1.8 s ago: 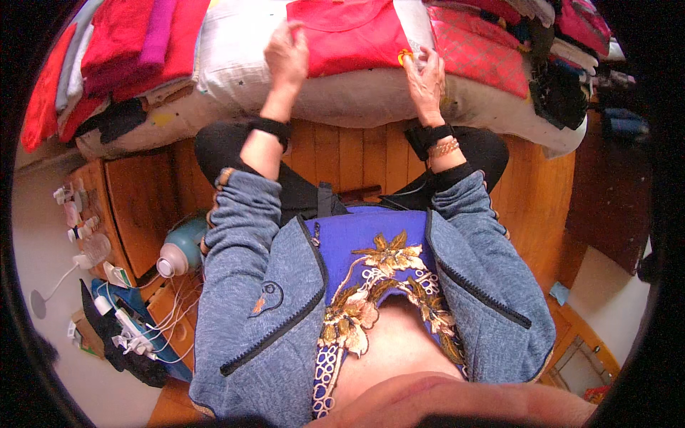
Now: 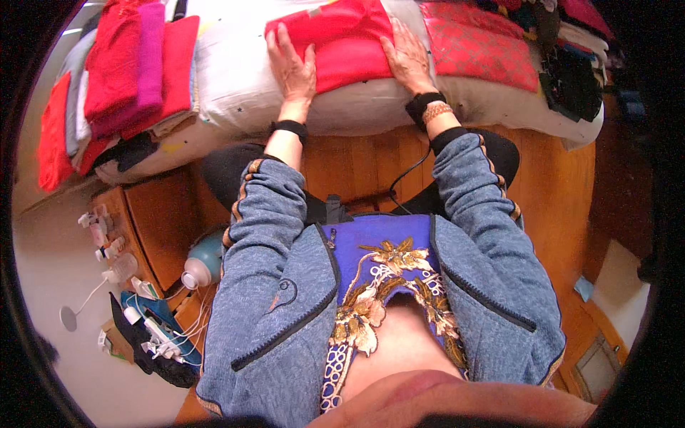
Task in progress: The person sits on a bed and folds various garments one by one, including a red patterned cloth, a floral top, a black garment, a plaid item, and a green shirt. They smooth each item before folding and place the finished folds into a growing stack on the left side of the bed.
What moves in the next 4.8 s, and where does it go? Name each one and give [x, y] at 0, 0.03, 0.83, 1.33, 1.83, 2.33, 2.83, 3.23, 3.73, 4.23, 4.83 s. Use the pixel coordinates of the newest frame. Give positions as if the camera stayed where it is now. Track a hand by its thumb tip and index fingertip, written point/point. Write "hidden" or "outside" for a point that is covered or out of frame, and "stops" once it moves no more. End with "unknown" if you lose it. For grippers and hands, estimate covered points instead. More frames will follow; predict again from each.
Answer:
red shirt with yellow emblem: [337, 45] [335, 42] [344, 37] [85, 62] [121, 40] [111, 62] stops
shiny red patterned cloth: [482, 51] [482, 51] [482, 51] [482, 51] [482, 51] [479, 56] [431, 74] [429, 70] [354, 52] [346, 65] [339, 59]
left hand: [312, 44]/[283, 24] [311, 46]/[280, 28] [321, 7]/[321, 7] [89, 81]/[85, 62] [112, 99]/[99, 98] [325, 80]/[328, 78] [352, 49]/[353, 55] [369, 31]/[372, 25] [246, 22]/[255, 6] [251, 66]/[257, 63] [266, 58]/[249, 53]
right hand: [381, 42]/[393, 21] [381, 43]/[394, 21] [418, 57]/[411, 47] [415, 63]/[409, 55] [428, 70]/[444, 45] [438, 55]/[440, 48] [432, 65]/[430, 35] [432, 81]/[425, 70] [438, 48]/[435, 46] [418, 48]/[437, 38] [414, 22]/[423, 3]

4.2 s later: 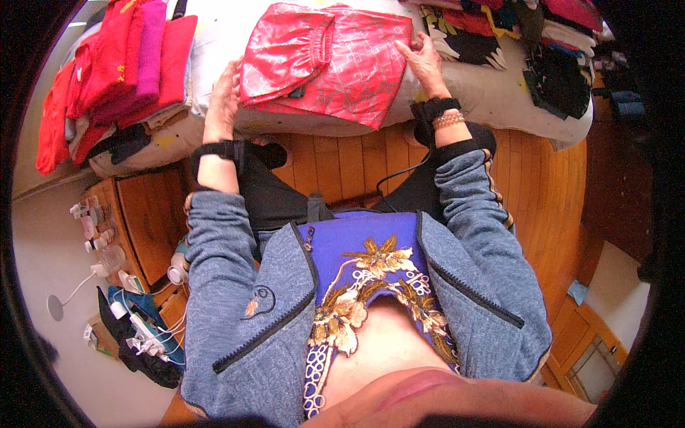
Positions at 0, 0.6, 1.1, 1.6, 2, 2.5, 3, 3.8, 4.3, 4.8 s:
shiny red patterned cloth: [326, 62] [319, 56] [323, 55] [331, 54] [332, 53] [331, 51] [336, 56] [287, 51] [288, 54] [342, 51]
left hand: [238, 63]/[244, 61] [252, 57]/[237, 52] [321, 66]/[306, 35] [324, 66]/[310, 35] [326, 68]/[313, 37] [329, 73]/[315, 44] [332, 68]/[318, 39] [257, 65]/[258, 62] [321, 92]/[295, 55] [290, 79]/[307, 65]
right hand: [396, 44]/[416, 35] [389, 18]/outside [329, 63]/[335, 38] [366, 53]/[375, 25] [382, 39]/[384, 15] [293, 55]/[278, 37] [389, 50]/[405, 41] [264, 81]/[264, 63] [315, 12]/[318, 14] [407, 66]/[408, 65]

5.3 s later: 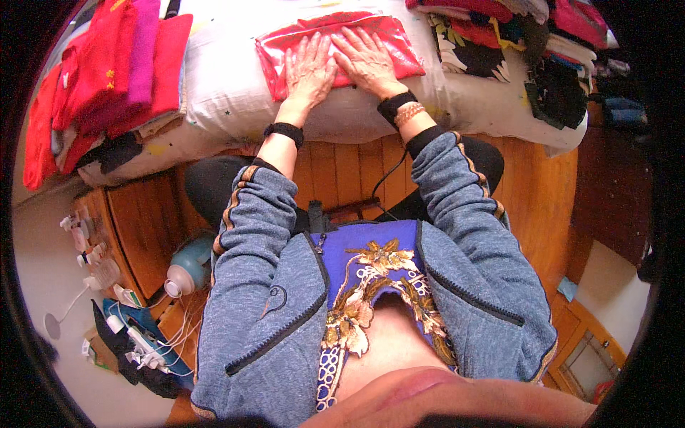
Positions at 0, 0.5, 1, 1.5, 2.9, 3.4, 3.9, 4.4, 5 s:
shiny red patterned cloth: [338, 51] [336, 55] [337, 53] outside [97, 54] stops
black and red floral top: [471, 53] [471, 53] [471, 53] [471, 53] [471, 55] [383, 77] [401, 95] [346, 50] [347, 62]
left hand: [338, 61]/[329, 36] [302, 47]/[285, 26] [316, 38]/[294, 25] outside [312, 89]/[294, 54] [316, 66]/[332, 69] [357, 82]/[360, 62] [251, 52]/[251, 40] [291, 73]/[272, 65]
right hand: [337, 58]/[337, 36] [371, 47]/[373, 27] [420, 64]/[420, 56] [412, 69]/[410, 57] [431, 54]/[435, 47] [358, 116]/[351, 89] [390, 69]/[378, 67] [412, 33]/[400, 28] [393, 61]/[407, 47]

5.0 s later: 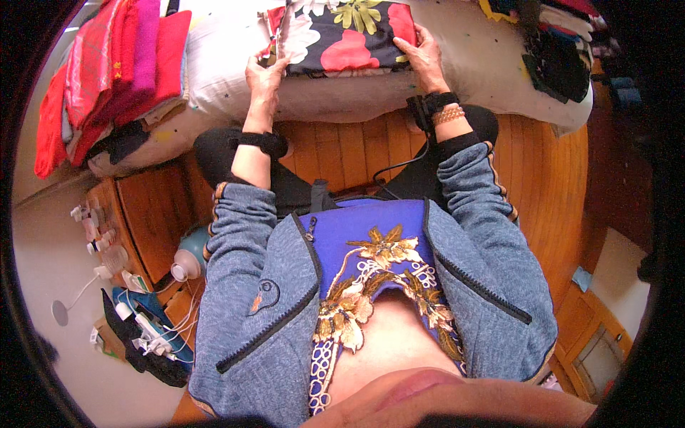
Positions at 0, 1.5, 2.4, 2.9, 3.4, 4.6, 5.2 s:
black and red floral top: [340, 39] [347, 41] [346, 44] [346, 43] [347, 44] [353, 48] [343, 41]
left hand: [289, 57]/[271, 50] [344, 27]/[327, 1] [298, 9]/[286, 9] [281, 7]/[286, 3] [294, 16]/[299, 8] [337, 33]/[318, 8] [357, 82]/[357, 45]
right hand: [393, 39]/[407, 25] [357, 33]/[358, 9] [372, 41]/[377, 19] [371, 39]/[377, 19] [376, 38]/[383, 17] [395, 42]/[396, 21] [398, 42]/[413, 39]

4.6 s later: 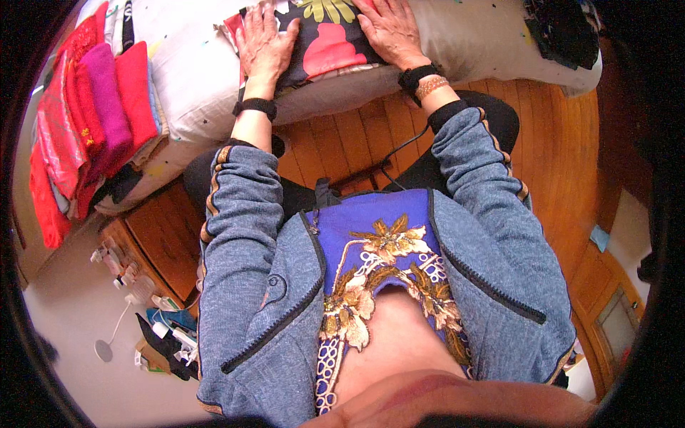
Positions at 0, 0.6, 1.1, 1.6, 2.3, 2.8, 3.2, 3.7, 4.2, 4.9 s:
black and red floral top: [316, 39] [306, 31] [273, 38] [270, 34] [275, 33] [291, 48] [98, 53] [65, 123] [53, 130] [51, 127]
left hand: [298, 23]/[271, 2] [333, 69]/[323, 31] [306, 83]/[298, 59] [300, 74]/[288, 50] [269, 58]/[250, 65] [283, 64]/[281, 51] [80, 107]/[76, 90] [65, 153]/[55, 153] [75, 95]/[60, 92] [292, 79]/[255, 35]
right hand: [363, 19]/outside [368, 18]/[384, 10] [249, 81]/[256, 55] [288, 55]/[275, 27] [297, 9]/outside [323, 29]/[321, 19] [331, 30]/[326, 23] [336, 33]/[331, 27] [330, 35]/[324, 28] [366, 13]/[365, 6]

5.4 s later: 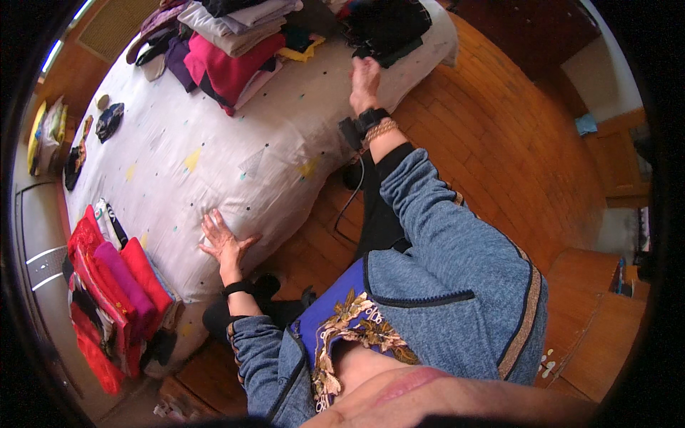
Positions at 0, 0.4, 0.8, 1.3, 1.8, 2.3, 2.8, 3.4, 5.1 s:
black garment: [389, 25] [391, 20] [394, 15] [319, 78] [246, 209] [245, 233] [239, 236] [217, 288] [187, 352]
left hand: [257, 239]/[214, 210] [255, 245]/[212, 212] [254, 247]/[209, 214] [259, 220]/[221, 199] [211, 231]/[217, 205] [213, 237]/[220, 212] [183, 272]/[186, 255] [138, 287]/[120, 255] unknown
right hand: [352, 59]/[358, 61] [388, 37]/[391, 44] [392, 26]/[398, 30] [340, 67]/[338, 60] [272, 158]/[267, 157] [243, 206]/[233, 200] [267, 138]/[262, 142] [250, 178]/[253, 181] [259, 260]/[247, 260]

